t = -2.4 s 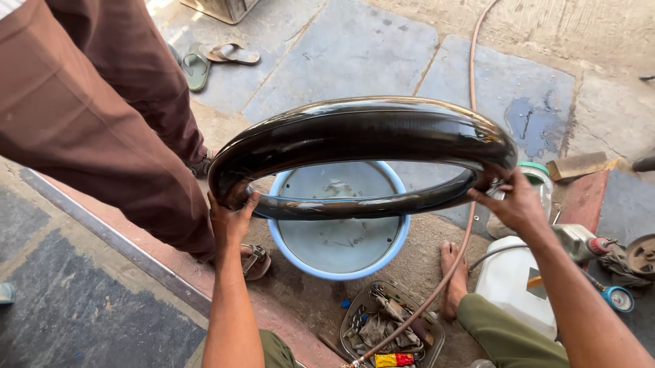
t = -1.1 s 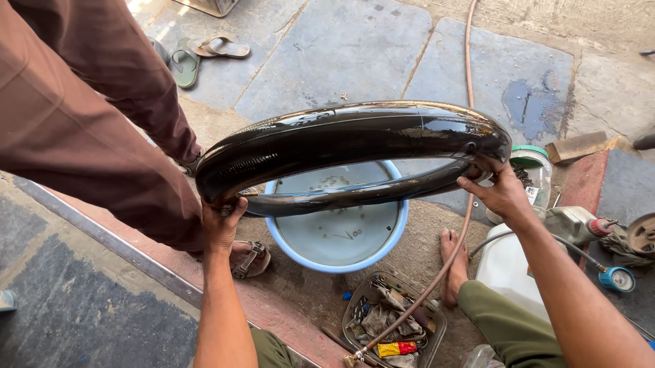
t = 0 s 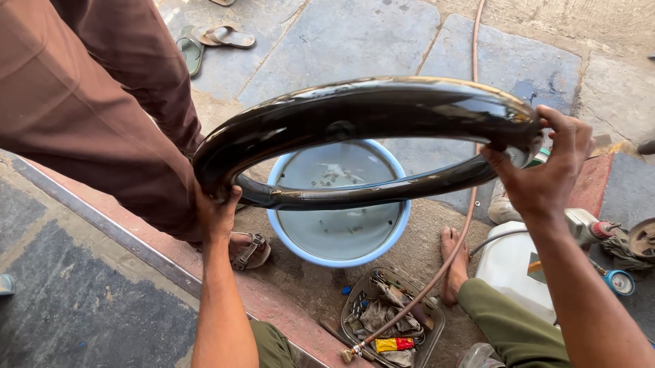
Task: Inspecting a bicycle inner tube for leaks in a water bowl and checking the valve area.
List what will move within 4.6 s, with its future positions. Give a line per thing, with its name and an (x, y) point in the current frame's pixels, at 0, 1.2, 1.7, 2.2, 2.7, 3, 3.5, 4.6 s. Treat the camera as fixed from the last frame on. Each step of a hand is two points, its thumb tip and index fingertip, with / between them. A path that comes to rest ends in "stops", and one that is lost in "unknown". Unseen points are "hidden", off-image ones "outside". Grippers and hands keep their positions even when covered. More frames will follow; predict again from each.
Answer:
inflated glossy black inner tube: (366, 114) (361, 117) (360, 113) (368, 115) (373, 112) (377, 119) (423, 94) (364, 75)
left hand: (241, 192)/(214, 163) (256, 186)/(214, 170) (246, 185)/(212, 175) (248, 183)/(206, 162) (261, 185)/(230, 174) (259, 184)/(223, 170) (301, 184)/(253, 158) (276, 196)/(226, 156)
right hand: (485, 152)/(535, 117) (463, 186)/(479, 150) (478, 171)/(511, 144) (482, 158)/(530, 115) (480, 175)/(506, 145) (493, 178)/(518, 152) (502, 230)/(507, 220) (424, 130)/(429, 143)

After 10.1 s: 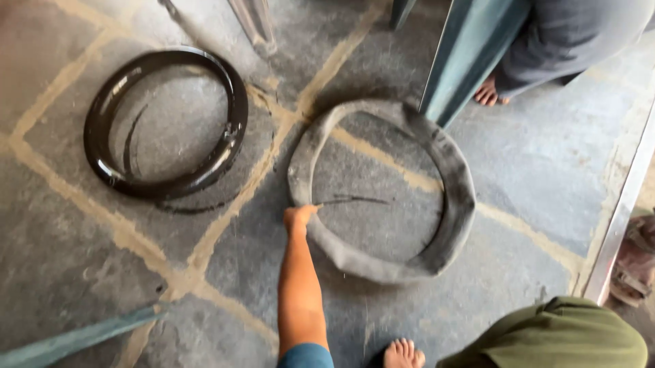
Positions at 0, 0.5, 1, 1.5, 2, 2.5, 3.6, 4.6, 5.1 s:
deflated grey inner tube: (381, 191) (370, 200) (511, 176) outside outside outside outside outside outside
left hand: (316, 207)/(288, 209) (305, 203)/(311, 198) (545, 153)/(544, 135) outside outside outside outside outside outside

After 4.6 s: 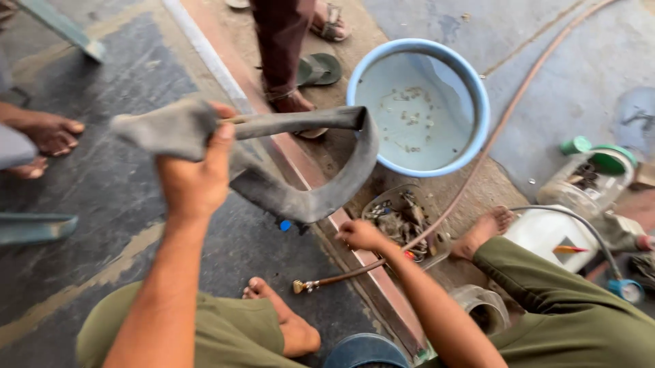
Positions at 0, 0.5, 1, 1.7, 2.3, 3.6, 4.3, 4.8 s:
deflated grey inner tube: (251, 164) (243, 137) (241, 134) (288, 178) (277, 181) (257, 159) (289, 197) (293, 202)
small screwdriver-like valve tool: hidden hidden hidden (368, 159) (284, 249) (334, 215) (336, 171) (337, 179)
left hand: (233, 127)/(229, 118) (220, 106)/(219, 104) (209, 102)/(206, 100) (275, 152)/(272, 145) (258, 160)/(254, 157) (276, 134)/(279, 131) (306, 182)/(301, 174) (313, 188)/(309, 179)
right hand: (339, 240)/(338, 239) (427, 217)/(424, 206) (431, 216)/(429, 218) (377, 150)/(372, 136) (283, 255)/(277, 256) (335, 229)/(329, 223) (352, 180)/(342, 166) (349, 185)/(341, 170)

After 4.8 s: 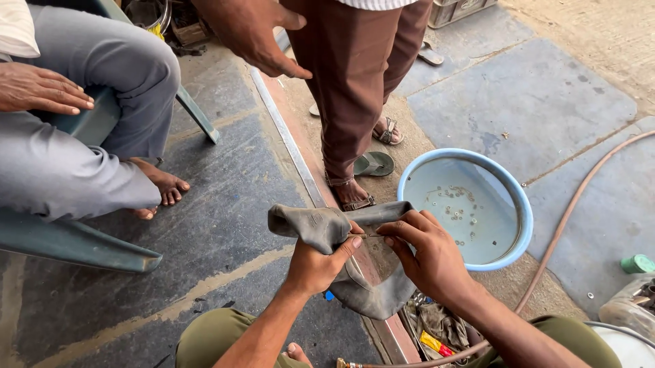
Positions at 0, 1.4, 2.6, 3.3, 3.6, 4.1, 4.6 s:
right hand: (387, 242)/(382, 229) (390, 242)/(389, 243) (377, 253)/(372, 246) (386, 250)/(383, 251) (383, 254)/(380, 243) (382, 258)/(377, 258) (382, 251)/(382, 238)

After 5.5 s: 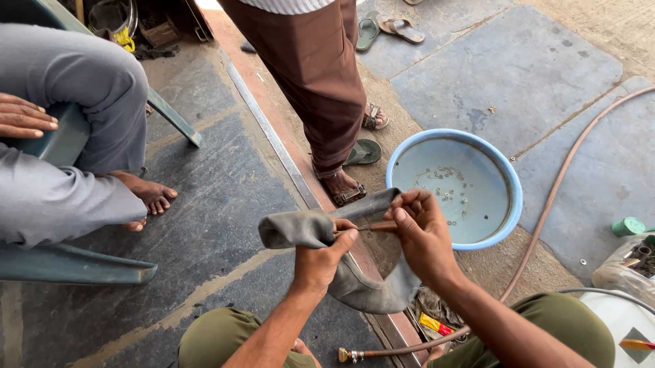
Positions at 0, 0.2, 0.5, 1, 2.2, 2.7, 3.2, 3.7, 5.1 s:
small screwdriver-like valve tool: (379, 227) (380, 225) (377, 223) (381, 215) (377, 211) (372, 218) (371, 230) (374, 236) (375, 237)
left hand: (357, 235)/(355, 231) (355, 231)/(354, 228) (358, 233)/(357, 228) (356, 228)/(355, 221) (350, 228)/(346, 220) (347, 227)/(346, 220) (346, 234)/(349, 231) (355, 240)/(355, 238) (353, 243)/(354, 234)
right hand: (383, 228)/(390, 213) (393, 217)/(391, 214) (395, 214)/(394, 195) (399, 205)/(399, 188) (403, 204)/(398, 188) (392, 205)/(390, 186) (377, 237)/(371, 228) (372, 243)/(373, 233) (372, 244)/(371, 234)

